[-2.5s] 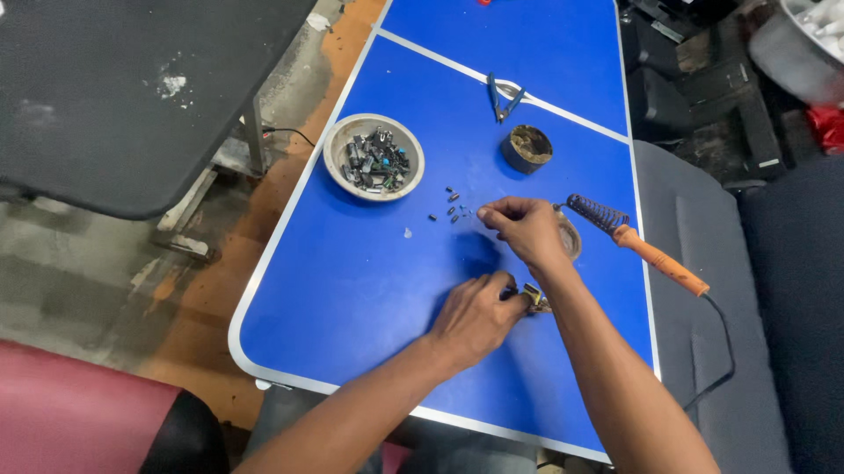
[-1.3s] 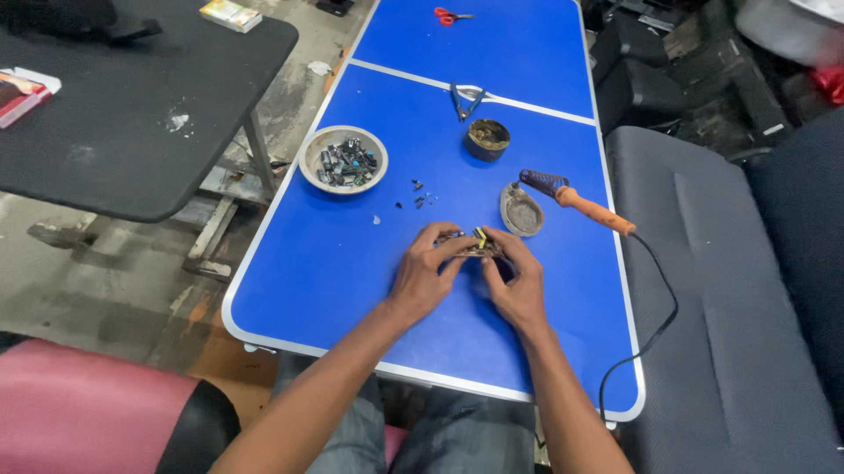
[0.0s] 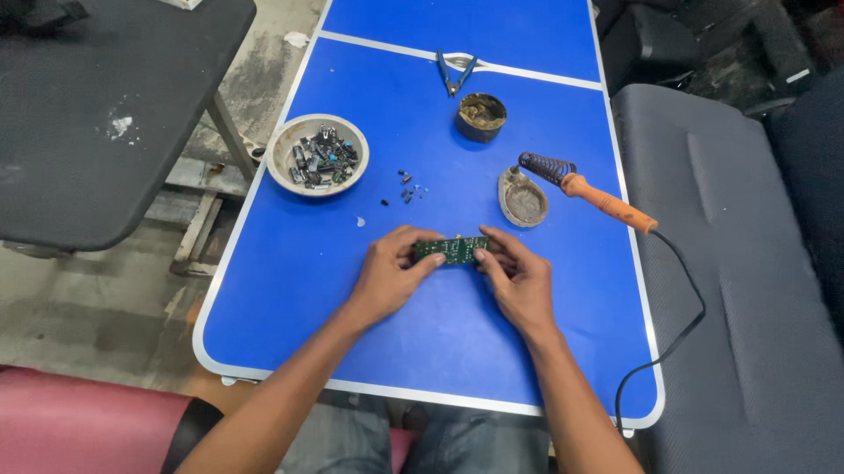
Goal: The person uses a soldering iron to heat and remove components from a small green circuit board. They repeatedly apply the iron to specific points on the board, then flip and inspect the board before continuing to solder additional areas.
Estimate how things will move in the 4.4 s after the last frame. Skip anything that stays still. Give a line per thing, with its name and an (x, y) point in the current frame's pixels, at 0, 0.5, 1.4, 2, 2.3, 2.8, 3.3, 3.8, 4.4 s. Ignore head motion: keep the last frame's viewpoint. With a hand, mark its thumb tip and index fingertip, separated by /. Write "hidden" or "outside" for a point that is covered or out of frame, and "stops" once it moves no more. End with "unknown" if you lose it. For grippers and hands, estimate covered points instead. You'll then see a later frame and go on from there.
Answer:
left hand: (442, 260)/(442, 238) (436, 256)/(437, 226) (425, 253)/(430, 218) (439, 260)/(440, 235) (440, 256)/(439, 236) (439, 256)/(438, 237) (434, 255)/(439, 246) (438, 256)/(442, 260) (425, 249)/(425, 246)
right hand: (478, 253)/(482, 228) (481, 252)/(484, 227) (481, 250)/(486, 226) (479, 251)/(482, 229) (479, 252)/(483, 231) (478, 252)/(483, 231) (480, 253)/(483, 247) (488, 255)/(487, 258) (481, 252)/(481, 234)

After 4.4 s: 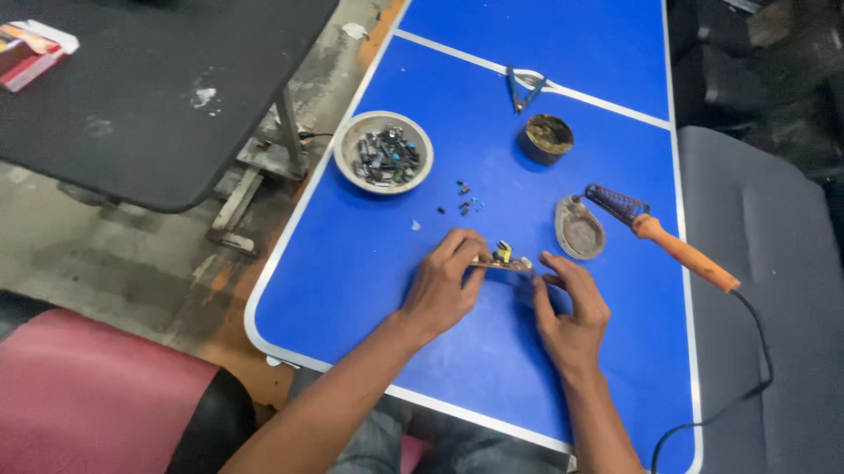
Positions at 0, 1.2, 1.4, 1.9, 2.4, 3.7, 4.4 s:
right hand: (540, 276)/(545, 258) (520, 274)/(515, 259) stops

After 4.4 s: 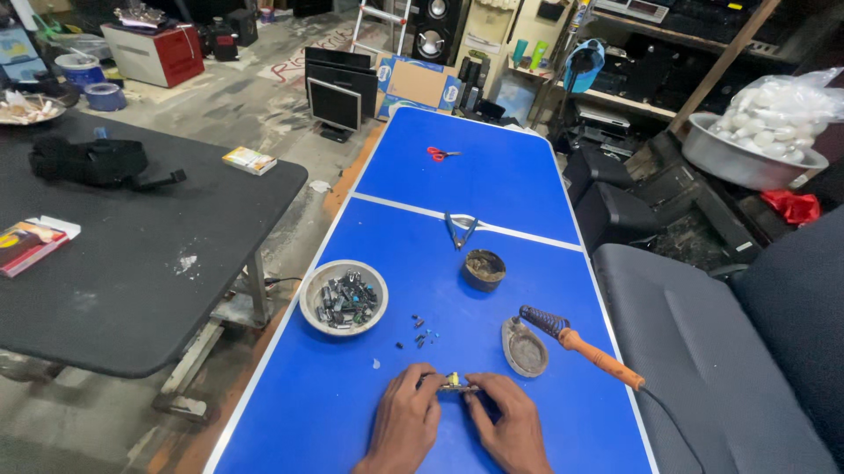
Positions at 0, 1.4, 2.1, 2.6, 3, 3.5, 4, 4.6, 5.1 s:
orange-handled soldering iron: (578, 344) (578, 344) (578, 344) (578, 344) (578, 344) (578, 344) (579, 343) (619, 442) (560, 455)
left hand: (433, 400)/(446, 379) (432, 396)/(447, 381) (442, 394)/(447, 382) (441, 394)/(446, 384) (444, 394)/(447, 384) (448, 393)/(454, 385) stops
right hand: (469, 395)/(465, 379) (469, 394)/(466, 381) (470, 394)/(466, 381) (470, 394)/(466, 379) (475, 391)/(471, 376) (521, 408)/(530, 385) (598, 351)/(596, 342) (640, 456)/(647, 458) (580, 472)/(565, 445)

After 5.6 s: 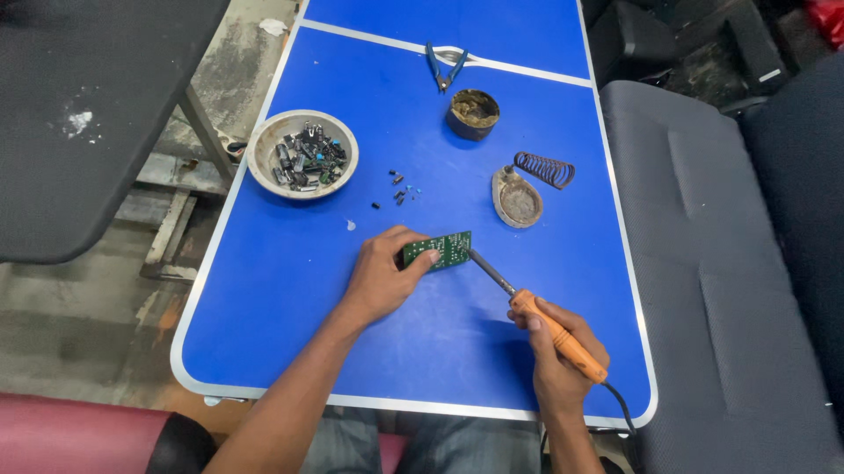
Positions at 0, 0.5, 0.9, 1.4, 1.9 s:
orange-handled soldering iron: (533, 311) (539, 306) (530, 310) (526, 315) (606, 307)
right hand: (535, 315)/(541, 304) (538, 315)/(546, 289) (537, 319)/(537, 294) (532, 320)/(535, 302) (620, 315)/(621, 292)

